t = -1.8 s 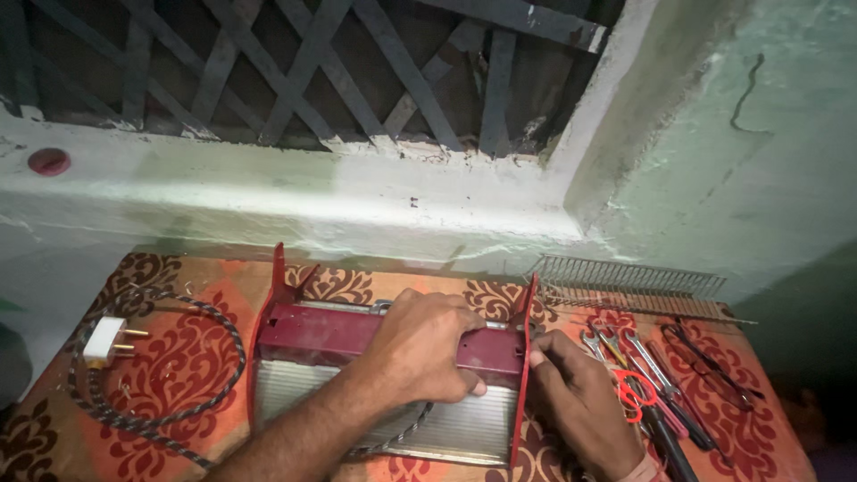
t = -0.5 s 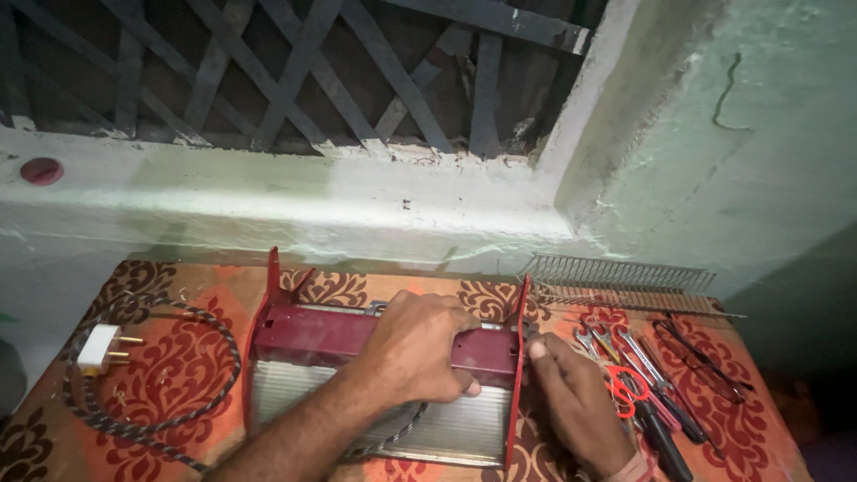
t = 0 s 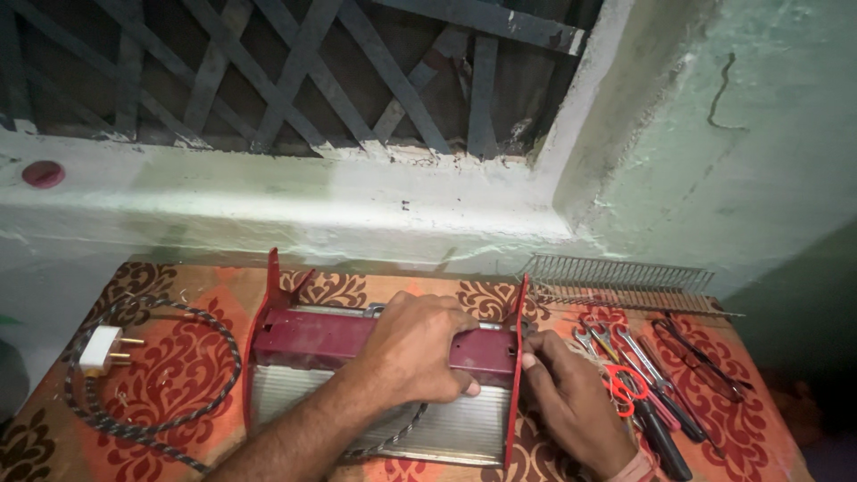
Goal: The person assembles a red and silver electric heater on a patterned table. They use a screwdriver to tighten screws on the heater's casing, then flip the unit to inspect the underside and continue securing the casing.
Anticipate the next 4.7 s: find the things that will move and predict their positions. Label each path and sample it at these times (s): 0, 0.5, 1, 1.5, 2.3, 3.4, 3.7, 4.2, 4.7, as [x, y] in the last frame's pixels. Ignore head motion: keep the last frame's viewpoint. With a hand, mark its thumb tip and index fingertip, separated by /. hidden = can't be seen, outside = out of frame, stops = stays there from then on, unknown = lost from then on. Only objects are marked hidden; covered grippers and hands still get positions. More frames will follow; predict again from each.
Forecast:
small metal screw: hidden hidden hidden hidden hidden [265, 361] [276, 334] [284, 327] [283, 328]
left hand: [472, 396]/[469, 328] [471, 396]/[468, 333] [469, 396]/[467, 326] [472, 393]/[470, 323] [366, 388]/[370, 365] [258, 370]/[264, 353] [265, 337]/[275, 328] [270, 331]/[281, 324] [265, 336]/[276, 327]
right hand: [525, 358]/[519, 357] [527, 358]/[516, 358] [536, 363]/[525, 366] [549, 410]/[548, 392] [458, 371]/[452, 356] [312, 361]/[330, 294] stops

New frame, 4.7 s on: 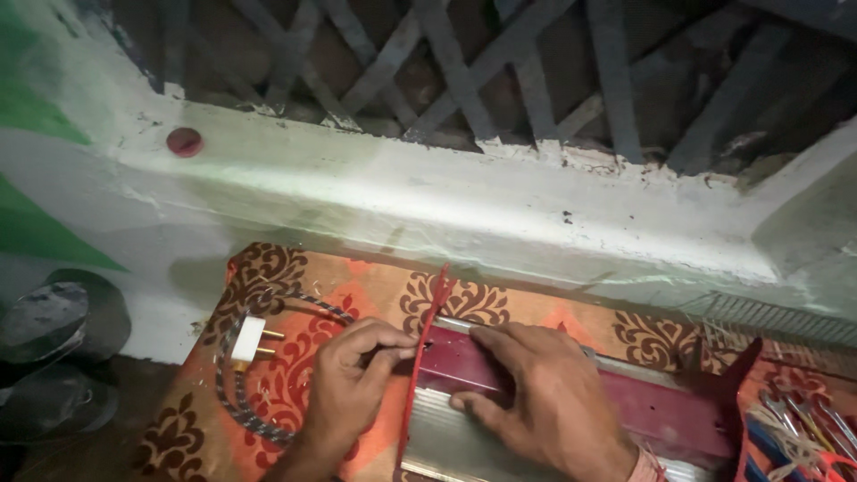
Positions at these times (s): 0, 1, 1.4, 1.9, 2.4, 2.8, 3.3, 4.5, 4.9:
left hand: [396, 353]/[409, 345] [407, 345]/[414, 340] [409, 343]/[417, 338] stops
right hand: [463, 403]/[480, 325] [462, 400]/[484, 326] [465, 403]/[486, 326] [475, 399]/[490, 324] [484, 400]/[497, 324] [484, 397]/[497, 323] [483, 399]/[496, 325] stops

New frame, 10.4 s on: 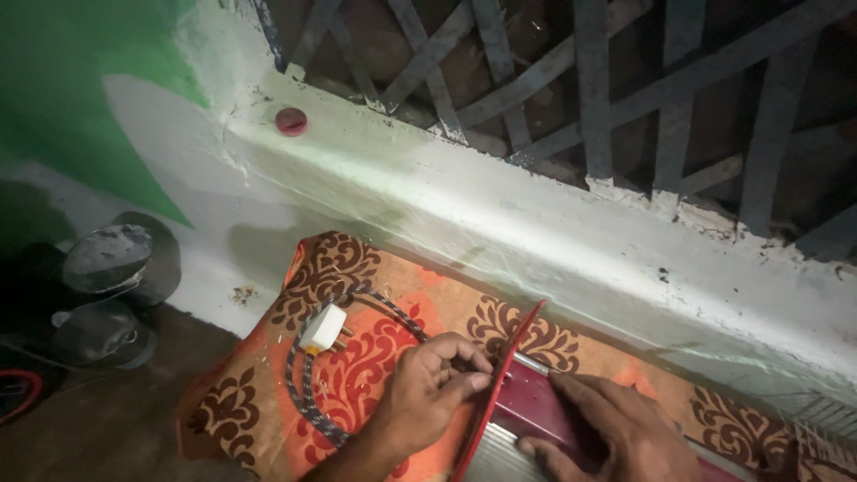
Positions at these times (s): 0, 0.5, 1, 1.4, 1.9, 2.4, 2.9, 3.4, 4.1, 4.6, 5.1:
right hand: [534, 451]/[562, 377] [532, 449]/[562, 376] [530, 452]/[560, 376] [528, 452]/[559, 378] [529, 451]/[558, 377] [525, 450]/[559, 376] [526, 450]/[559, 377] [532, 445]/[564, 375] [554, 432]/[581, 374] [538, 441]/[567, 374] [526, 452]/[548, 370]

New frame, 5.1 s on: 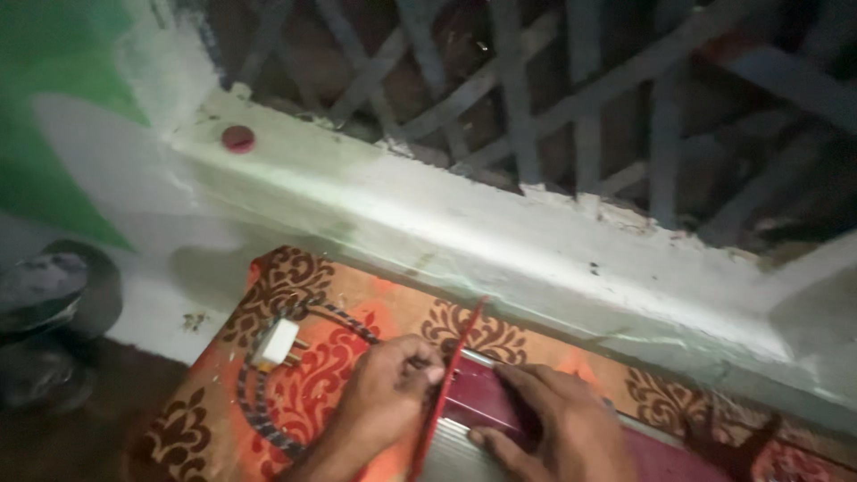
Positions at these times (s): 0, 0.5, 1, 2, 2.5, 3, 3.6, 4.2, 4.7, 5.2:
left hand: [438, 370]/[440, 372] [427, 359]/[433, 367] [429, 362]/[428, 368] [428, 363]/[428, 367] [418, 357]/[428, 344] outside/[604, 461] outside/[684, 453] outside/[690, 471] outside/[695, 378] [636, 444]/[618, 355]
right hand: [484, 439]/[502, 361] [488, 433]/[511, 368] [489, 443]/[509, 370] [488, 445]/[507, 373] [532, 453]/[552, 390] outside outside outside outside outside

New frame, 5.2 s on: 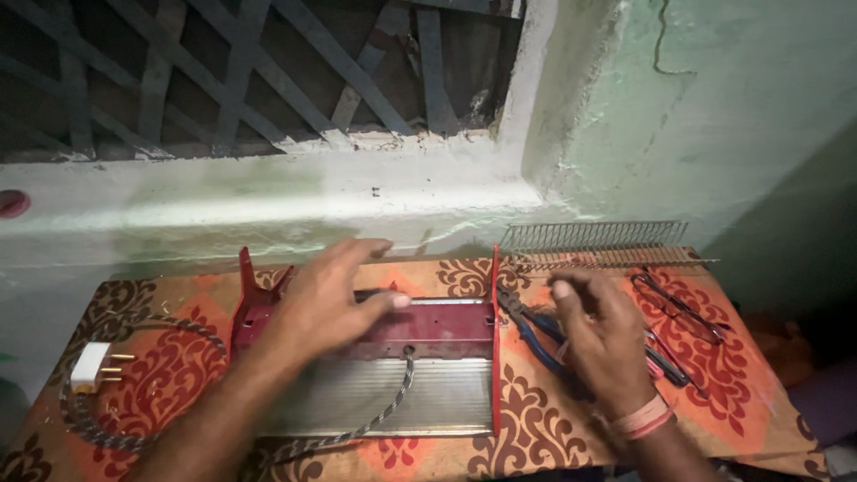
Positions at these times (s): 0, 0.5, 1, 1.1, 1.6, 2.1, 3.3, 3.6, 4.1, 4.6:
black-handled screwdriver: [662, 360] [662, 360] [662, 360] [662, 360] [662, 360] [662, 360] [706, 327] [697, 320] [714, 308] [642, 323]
left hand: [404, 302]/[384, 244] [442, 347]/[432, 279] [467, 369]/[448, 297] [463, 368]/[446, 301] [462, 366]/[448, 299] [462, 361]/[465, 289] [466, 344]/[466, 284] [459, 344]/[462, 283] [442, 317]/[435, 264] [433, 330]/[424, 285]
right hand: [555, 287]/[549, 276] [515, 313]/[510, 309] [503, 330]/[502, 318] [504, 330]/[503, 319] [499, 332]/[500, 316] [672, 323]/[671, 315] [690, 342]/[687, 319] [689, 334]/[678, 304] [709, 330]/[700, 305] [653, 341]/[636, 318]

